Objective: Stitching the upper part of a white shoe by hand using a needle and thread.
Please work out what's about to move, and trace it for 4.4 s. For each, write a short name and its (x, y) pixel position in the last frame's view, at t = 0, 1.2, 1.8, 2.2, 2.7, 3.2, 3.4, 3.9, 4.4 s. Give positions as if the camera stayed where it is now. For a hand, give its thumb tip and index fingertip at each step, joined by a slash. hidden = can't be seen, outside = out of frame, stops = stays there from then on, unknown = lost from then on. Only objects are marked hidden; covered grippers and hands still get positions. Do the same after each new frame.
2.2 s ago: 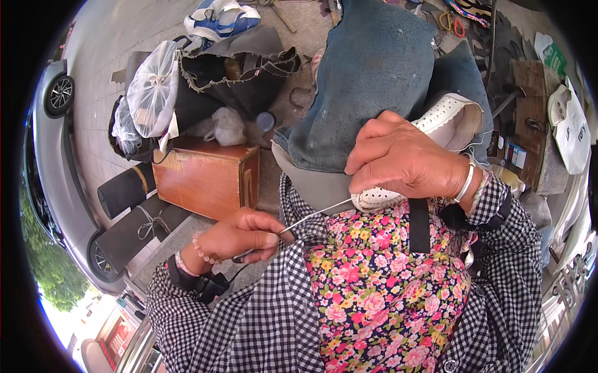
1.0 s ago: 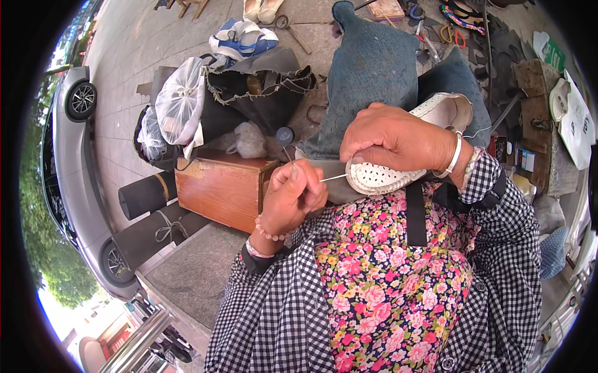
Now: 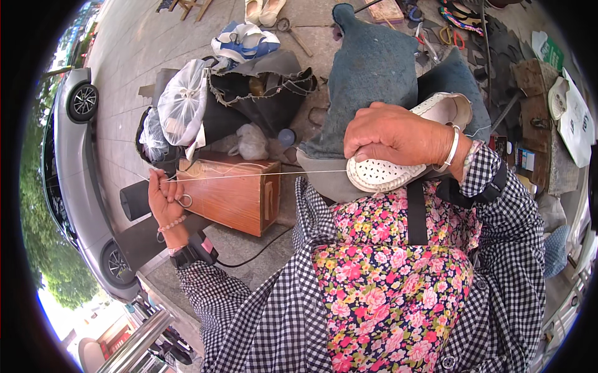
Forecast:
white perforated loafer: (413, 140) (401, 153) (413, 151) (410, 151) (405, 145) (410, 142) stops
metal stitching awl needle: (163, 187) (303, 165) (320, 159) (313, 150) (319, 152) (333, 147) (328, 152) (290, 132) (329, 166)
white thread: (262, 173) (326, 172) (348, 160) (343, 147) (346, 146) (353, 153) (355, 150) (323, 159) (330, 155)
left hand: (148, 171)/(162, 167) (324, 187)/(329, 162) (345, 163)/(345, 156) (340, 149)/(342, 151) (342, 153)/(342, 150) (355, 159)/(352, 150) (352, 155)/(353, 150) (293, 150)/(292, 129) (313, 187)/(334, 159)
right hand: (360, 160)/(359, 158) (367, 121)/(354, 104) (415, 149)/(396, 141) (406, 169)/(395, 150) (412, 146)/(370, 136) (389, 155)/(371, 138) (386, 153)/(370, 137) (389, 151)/(375, 136) (390, 148)/(375, 134)

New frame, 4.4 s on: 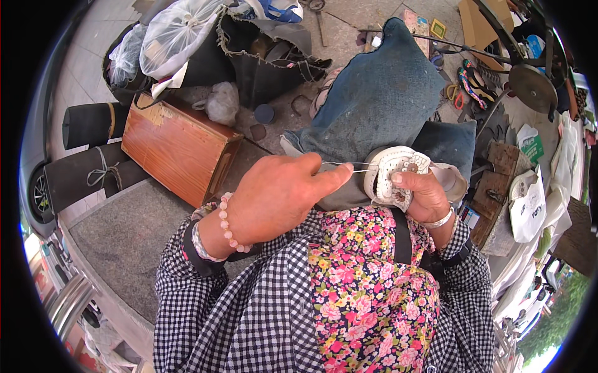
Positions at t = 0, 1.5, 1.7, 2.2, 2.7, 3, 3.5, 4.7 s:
metal stitching awl needle: (340, 173) (335, 165) (331, 162) (329, 161) (333, 163) (334, 163) (333, 165) (334, 173)
white thread: (346, 163) (344, 161) (346, 160) hidden hidden hidden hidden (442, 169)
left hand: (313, 188)/(348, 170) (318, 188)/(343, 164) (313, 178)/(337, 157) (319, 173)/(341, 164) (319, 174)/(347, 168) (322, 173)/(348, 168) (320, 175)/(345, 167) (336, 183)/(336, 154)
right hand: (395, 178)/(381, 158) (399, 178)/(371, 159) (387, 178)/(368, 158) (372, 173)/(365, 158) (371, 173)/(365, 159) (370, 173)/(366, 158) (372, 176)/(367, 160) (445, 188)/(446, 167)

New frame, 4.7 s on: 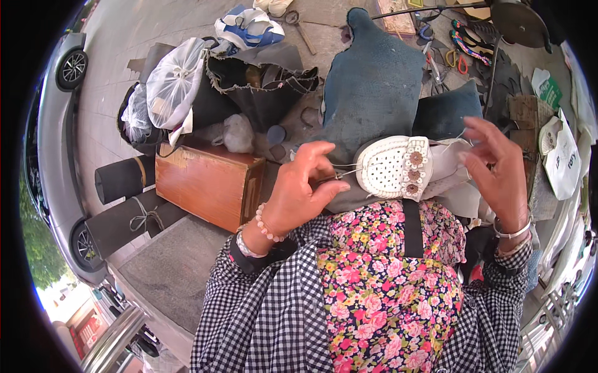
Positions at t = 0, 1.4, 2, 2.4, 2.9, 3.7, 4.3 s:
white thread: (447, 145) (374, 106) (452, 196) (406, 172) (385, 161) (383, 168) (395, 163)
left hand: (342, 185)/(334, 157) (341, 181)/(340, 171) (341, 179)/(343, 170) (343, 175)/(346, 168) (346, 174)/(350, 166) (350, 169)/(340, 171) (346, 170)/(332, 168)
right hand: (454, 164)/(451, 141) (489, 83)/(459, 61) (501, 212)/(501, 207) (411, 186)/(413, 180) (402, 164)/(395, 164) (399, 170)/(395, 162) (425, 156)/(422, 138)

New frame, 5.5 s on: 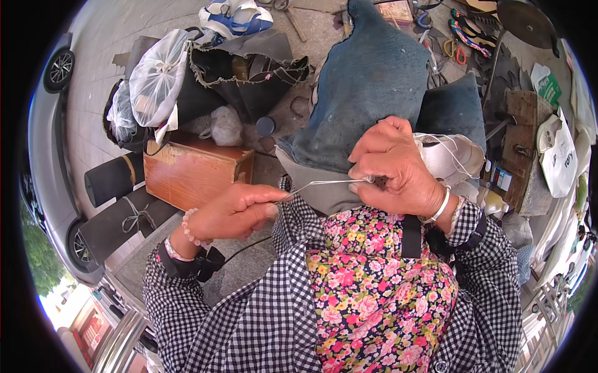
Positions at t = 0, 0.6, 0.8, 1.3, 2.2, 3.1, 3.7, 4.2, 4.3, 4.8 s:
white perforated loafer: (420, 163) (417, 166) (417, 166) (416, 166) (415, 148) (425, 149) (422, 148) (426, 151) (434, 153) (417, 152)
metal stitching awl needle: (278, 200) (324, 173) (310, 158) (276, 144) (251, 134) (253, 94) (219, 125) (228, 119) (229, 123) (174, 187)
white thread: (327, 182) (346, 162) (336, 165) (332, 174) hidden hidden hidden hidden hidden hidden
left hand: (279, 222)/(291, 204) (344, 186)/(335, 184) (332, 164)/(331, 168) (275, 146)/(292, 163) (256, 138)/(267, 150) (254, 91)/(265, 117) (185, 106)/(196, 119) (190, 105)/(201, 114) (189, 111)/(198, 117) (166, 189)/(169, 127)
right hand: (364, 189)/(363, 180) (367, 185)/(363, 169) (370, 179)/(363, 171) (368, 184)/(358, 171) (337, 181)/(336, 166) (325, 161)/(328, 147) (320, 162)/(321, 148) (324, 170)/(321, 146) (317, 169)/(310, 137) (213, 206)/(226, 182)

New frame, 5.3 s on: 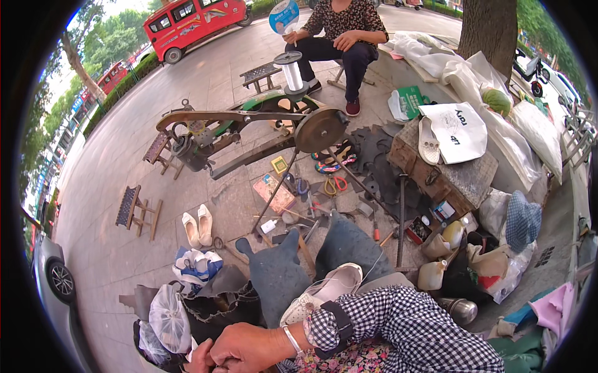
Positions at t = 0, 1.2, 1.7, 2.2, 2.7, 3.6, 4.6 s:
white perforated loafer: (320, 294) (320, 294) (320, 294) (320, 294) (320, 294) (328, 303) (325, 306)
metal stitching awl needle: hidden hidden (214, 359) (258, 332) (149, 359) (280, 330) (276, 330)
white thread: (210, 359) hidden (210, 352) (220, 297) (211, 328) (392, 282) (311, 281)
left hand: (221, 366)/(206, 341) outside/(216, 351) (226, 349)/(223, 349) (265, 332)/(273, 326) (159, 343)/(158, 341) (299, 331)/(289, 319) (296, 331)/(288, 320)
right hand: (230, 367)/(230, 361) outside (218, 353)/(219, 348) (224, 292)/(232, 295) (248, 311)/(253, 312) (422, 243)/(420, 238) (320, 272)/(318, 273)

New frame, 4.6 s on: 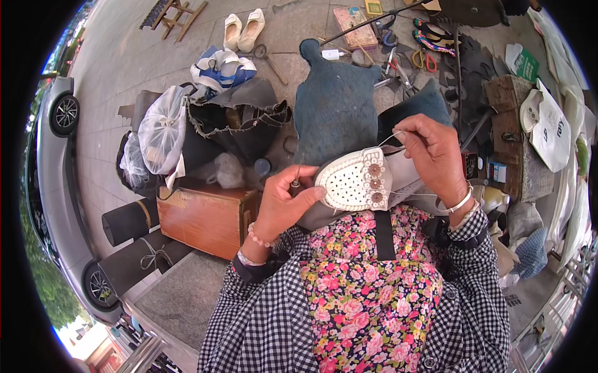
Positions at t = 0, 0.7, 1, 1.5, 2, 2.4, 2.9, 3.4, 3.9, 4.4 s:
metal stitching awl needle: (297, 179) (299, 179) (300, 178) (301, 181) (309, 201) (312, 205) (309, 199) (301, 183) (294, 198) (308, 204)
white thread: (390, 139) (401, 129) (403, 127) (431, 109) (386, 111) (374, 122) (380, 133) (386, 137) (406, 138) (406, 138)
left hand: (324, 192)/(319, 171) (324, 191)/(320, 173) (323, 191)/(320, 173) (327, 192)/(323, 172) (330, 206)/(326, 180) (331, 213)/(327, 185) (328, 209)/(326, 180) (323, 196)/(321, 173) (294, 214)/(295, 184) (300, 221)/(312, 198)
right hand: (405, 134)/(401, 134) (418, 114)/(414, 112) (426, 111)/(423, 109) (471, 71)/(465, 66) (435, 45)/(413, 52) (412, 52)/(392, 60) (380, 88)/(377, 98) (403, 112)/(387, 93) (360, 204)/(352, 185) (350, 198)/(350, 190)

